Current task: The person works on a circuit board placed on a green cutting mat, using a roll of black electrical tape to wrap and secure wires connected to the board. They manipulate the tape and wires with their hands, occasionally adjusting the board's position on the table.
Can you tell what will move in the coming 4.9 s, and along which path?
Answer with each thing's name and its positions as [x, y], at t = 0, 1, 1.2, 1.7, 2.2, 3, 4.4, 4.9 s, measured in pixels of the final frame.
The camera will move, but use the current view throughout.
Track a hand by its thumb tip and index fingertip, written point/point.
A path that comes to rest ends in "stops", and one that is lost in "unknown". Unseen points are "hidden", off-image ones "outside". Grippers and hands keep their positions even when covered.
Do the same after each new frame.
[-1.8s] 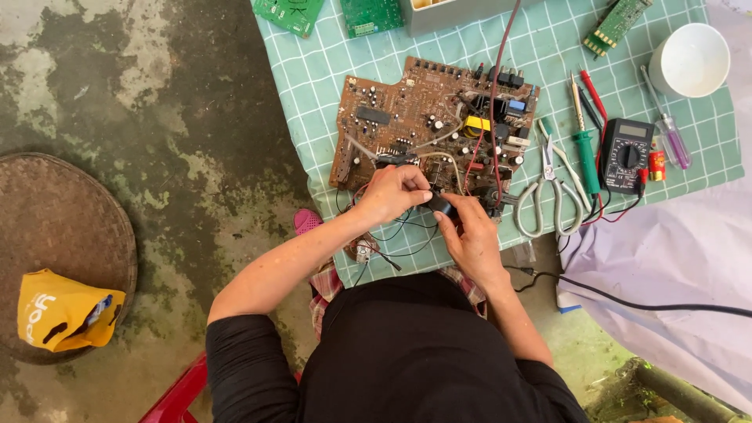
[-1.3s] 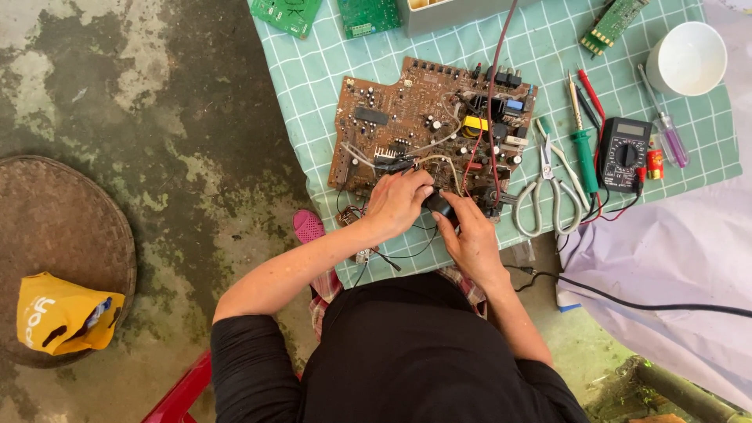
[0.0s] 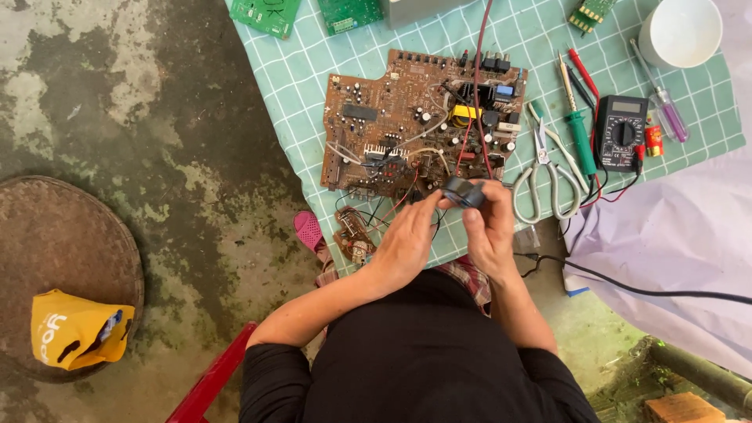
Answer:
roll of black electrical tape: [463, 193] [432, 206] [431, 206] [429, 205] [431, 203] [423, 206] [410, 197] [413, 204]
bundle of thin black wires: [394, 214] [408, 229] stops
left hand: [430, 227]/[439, 192] [402, 187]/[401, 176] [409, 189]/[404, 188] [407, 196]/[411, 181] [404, 192]/[414, 187] [404, 185]/[406, 181] [408, 183]/[409, 179] [408, 193]/[407, 187]
right hand: [464, 210]/[467, 195] [426, 212]/[430, 199] [420, 210]/[427, 197] [418, 210]/[426, 198] [419, 206]/[428, 194] [415, 212]/[422, 199] [420, 181]/[416, 177] [417, 184]/[415, 183]

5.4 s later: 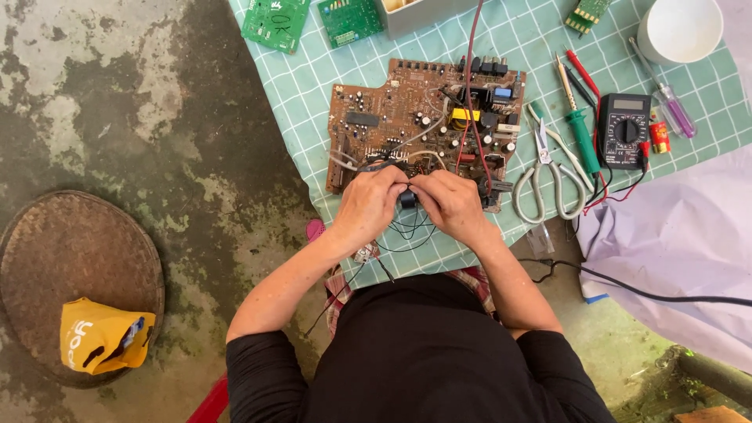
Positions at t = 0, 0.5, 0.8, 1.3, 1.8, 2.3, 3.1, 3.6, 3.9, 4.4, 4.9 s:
roll of black electrical tape: [408, 197] [410, 194] [415, 186] [422, 205] [420, 205] [429, 209] [451, 208] [449, 206] [416, 199] stops
left hand: [404, 189]/[406, 188] [406, 186]/[410, 184] [408, 184]/[412, 180] [410, 192]/[414, 192] [409, 193]/[410, 189] [404, 191]/[414, 177] [411, 182]/[407, 181] [407, 188]/[406, 190] [384, 182]/[386, 182] [402, 188]/[403, 187] [391, 180]/[397, 175]
right hand: [415, 185]/[410, 182] [404, 206]/[421, 179] [411, 199]/[424, 187] [412, 205]/[424, 205] [411, 219]/[425, 211] [425, 221]/[436, 218] [454, 222]/[452, 209] [460, 222]/[440, 202] [423, 208]/[419, 195] [408, 198]/[414, 192] [409, 202]/[417, 195]

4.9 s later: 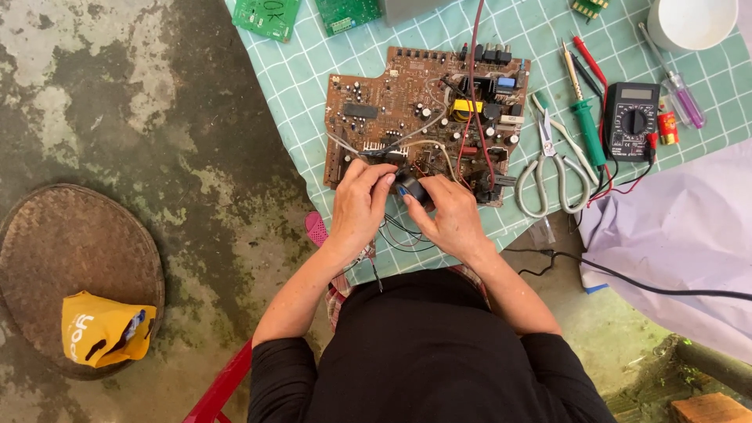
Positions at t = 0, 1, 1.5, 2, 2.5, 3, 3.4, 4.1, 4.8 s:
roll of black electrical tape: [414, 192] [407, 199] [409, 200] [404, 197] [407, 202] [409, 205] [400, 204] stops
left hand: [389, 175]/[394, 169] [398, 177]/[406, 173] [399, 183]/[406, 182] [402, 181]/[398, 179] [399, 187]/[393, 185] [398, 184]/[395, 180] [396, 184]/[395, 181] [394, 178]/[395, 178] [392, 176]/[394, 178]
right hand: [407, 197]/[416, 190] [422, 173]/[408, 178] [417, 182]/[411, 178] [414, 179]/[406, 175] [411, 188]/[406, 174] [407, 199]/[410, 176] [409, 183]/[401, 178] stops

